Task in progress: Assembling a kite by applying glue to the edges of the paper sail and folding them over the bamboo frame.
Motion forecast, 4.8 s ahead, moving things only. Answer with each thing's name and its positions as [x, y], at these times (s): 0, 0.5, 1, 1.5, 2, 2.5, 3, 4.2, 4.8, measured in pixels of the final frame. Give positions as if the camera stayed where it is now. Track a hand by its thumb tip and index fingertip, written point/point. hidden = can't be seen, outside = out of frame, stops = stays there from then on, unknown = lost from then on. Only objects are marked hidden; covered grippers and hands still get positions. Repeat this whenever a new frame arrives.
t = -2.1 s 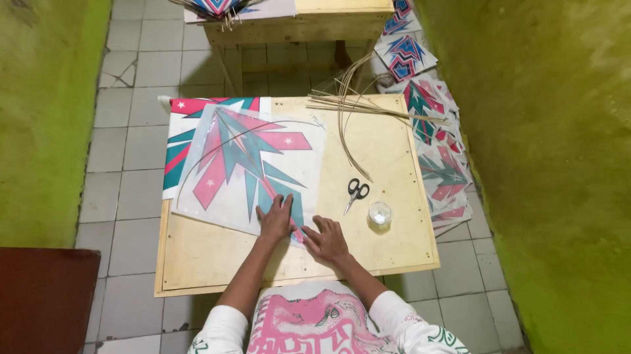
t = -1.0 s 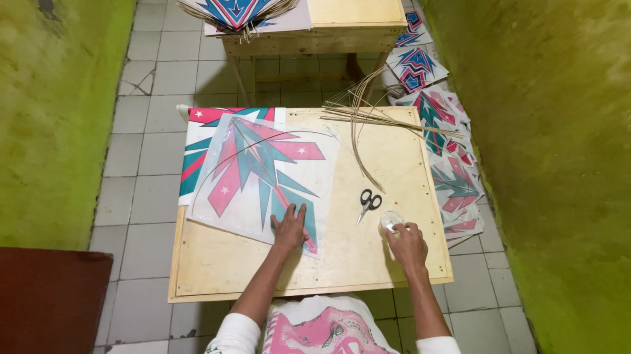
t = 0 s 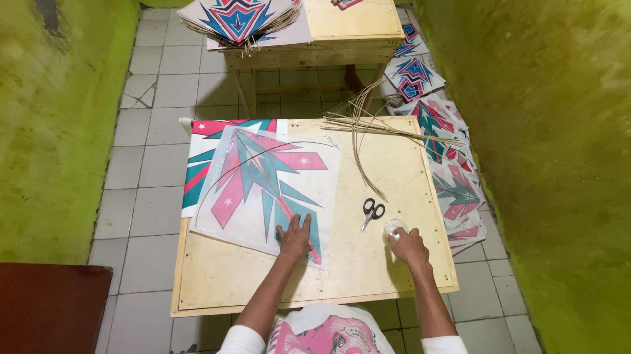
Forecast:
right hand: [390, 235]/[396, 235] [390, 236]/[394, 237] [386, 239]/[399, 235] [327, 257]/[322, 244] [325, 264]/[322, 254] [334, 276]/[327, 268] [333, 257]/[327, 254] [330, 263]/[319, 254] [331, 264]/[320, 256]

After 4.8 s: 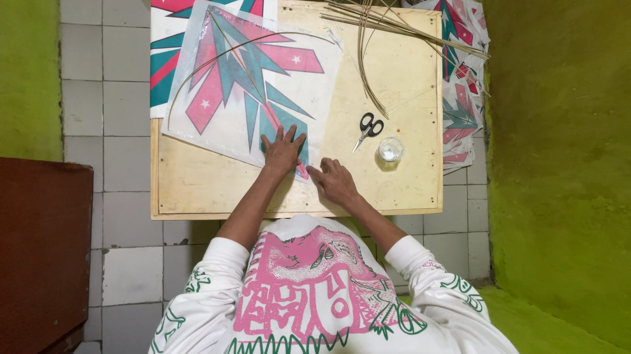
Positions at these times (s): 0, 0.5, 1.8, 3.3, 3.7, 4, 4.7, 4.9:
right hand: [318, 178]/[307, 169] [316, 175]/[306, 166] [382, 162]/[391, 156] [384, 161]/[393, 158] [386, 159]/[410, 148] [336, 179]/[352, 163] [313, 164]/[310, 151] [313, 165]/[311, 155]

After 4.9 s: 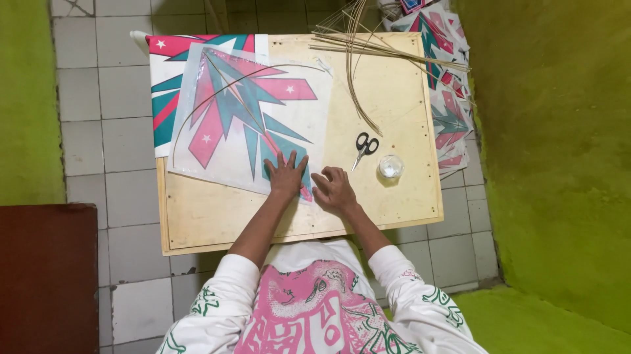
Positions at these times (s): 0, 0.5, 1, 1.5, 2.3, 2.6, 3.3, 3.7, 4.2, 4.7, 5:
right hand: [316, 189]/[313, 178] [316, 189]/[312, 177] [317, 195]/[311, 186] [319, 185]/[311, 172] [319, 188]/[312, 180] [319, 190]/[311, 180] [319, 206]/[308, 194] [317, 207]/[310, 197] [319, 182]/[314, 170] [362, 160]/[366, 143] [386, 174]/[398, 167]

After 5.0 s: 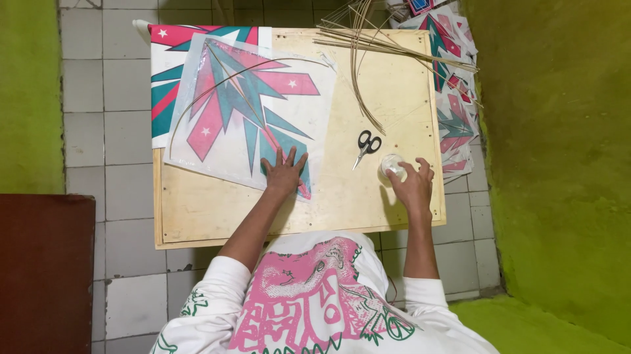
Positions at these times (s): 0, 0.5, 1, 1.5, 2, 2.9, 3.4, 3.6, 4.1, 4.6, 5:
small clear glue jar: [392, 168] [393, 169] [367, 168] [346, 162] [352, 156] stops
right hand: [387, 172]/[400, 166] [384, 175]/[392, 176] [359, 178]/[365, 177] [340, 171]/[348, 169] [343, 167]/[352, 151] [310, 177]/[314, 163] [308, 174]/[314, 157] [308, 179]/[312, 163] [308, 166]/[315, 150] [306, 177]/[313, 162] [308, 170]/[315, 155]

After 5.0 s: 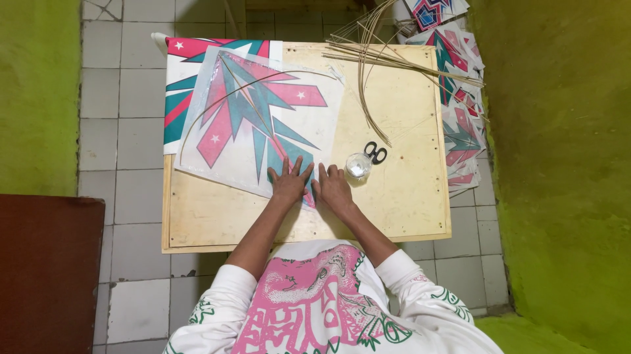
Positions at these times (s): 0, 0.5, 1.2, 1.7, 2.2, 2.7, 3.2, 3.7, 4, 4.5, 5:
left hand: [305, 191]/[312, 165] [306, 191]/[312, 165] [305, 190]/[311, 165] [305, 191]/[311, 165] [304, 191]/[311, 166] [304, 191]/[311, 166] [303, 191]/[310, 166] [303, 192]/[310, 166] [302, 191]/[309, 168] [290, 196]/[281, 187] [294, 205]/[280, 210]
right hand: [313, 179]/[320, 164] [311, 185]/[319, 170] [317, 207]/[313, 198] [322, 193]/[318, 180] [323, 181]/[321, 162] [323, 208]/[315, 190] [327, 204]/[315, 188] [328, 223]/[316, 211] [336, 203]/[329, 189] [354, 185]/[372, 150] [347, 183]/[367, 149]

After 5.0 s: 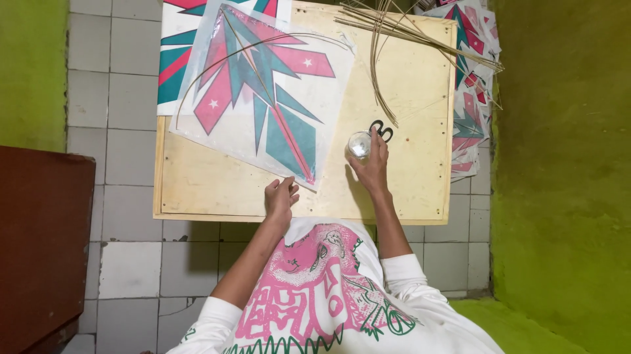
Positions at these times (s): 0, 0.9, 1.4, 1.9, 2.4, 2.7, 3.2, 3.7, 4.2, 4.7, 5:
pink and teal paper kite with bamboo frame: [262, 90] [259, 100] [259, 106] stops
small clear glue jar: [360, 146] [362, 146] [358, 158] stops
left hand: [293, 179]/[278, 182] [282, 195]/[282, 198] [277, 200]/[274, 212] [296, 159]/[301, 151] [295, 164]/[310, 150] stops
right hand: [350, 161]/[374, 126] [357, 159]/[371, 134] [354, 170]/[358, 168] [360, 168]/[366, 163] [307, 180]/[310, 158] [310, 172]/[316, 152] [306, 173]/[312, 156] [309, 170]/[313, 154] stops

